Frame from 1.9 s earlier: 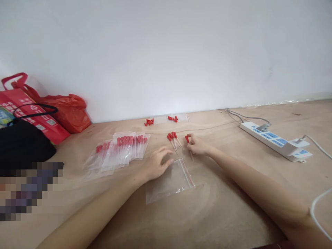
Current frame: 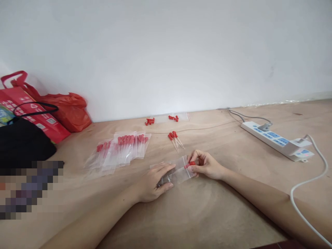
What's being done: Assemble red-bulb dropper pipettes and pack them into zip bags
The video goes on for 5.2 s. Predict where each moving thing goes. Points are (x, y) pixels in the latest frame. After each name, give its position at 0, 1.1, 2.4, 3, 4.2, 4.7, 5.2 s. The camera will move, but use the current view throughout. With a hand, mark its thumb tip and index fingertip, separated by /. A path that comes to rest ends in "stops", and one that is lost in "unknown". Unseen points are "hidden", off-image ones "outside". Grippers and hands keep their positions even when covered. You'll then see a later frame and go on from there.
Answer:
clear zip bag: (172, 173) (180, 169) stops
red-bulb dropper pipette: (178, 139) (178, 139) (209, 147) (192, 155) (177, 166) stops
red-bulb dropper pipette: (176, 140) (176, 140) (176, 140) (176, 140) hidden (196, 138) (197, 153)
left hand: (171, 185)/(176, 167) (163, 183)/(169, 177) (164, 184)/(169, 175) (164, 183)/(168, 167) (163, 183)/(172, 176) stops
right hand: (190, 169)/(194, 164) (194, 152)/(193, 151) (213, 134)/(212, 135) (201, 147)/(201, 147) unknown

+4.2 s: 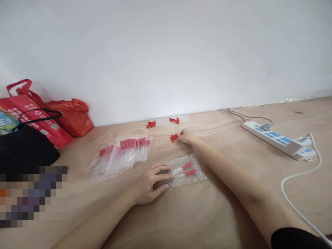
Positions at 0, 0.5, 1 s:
red-bulb dropper pipette: hidden (198, 140) (200, 155)

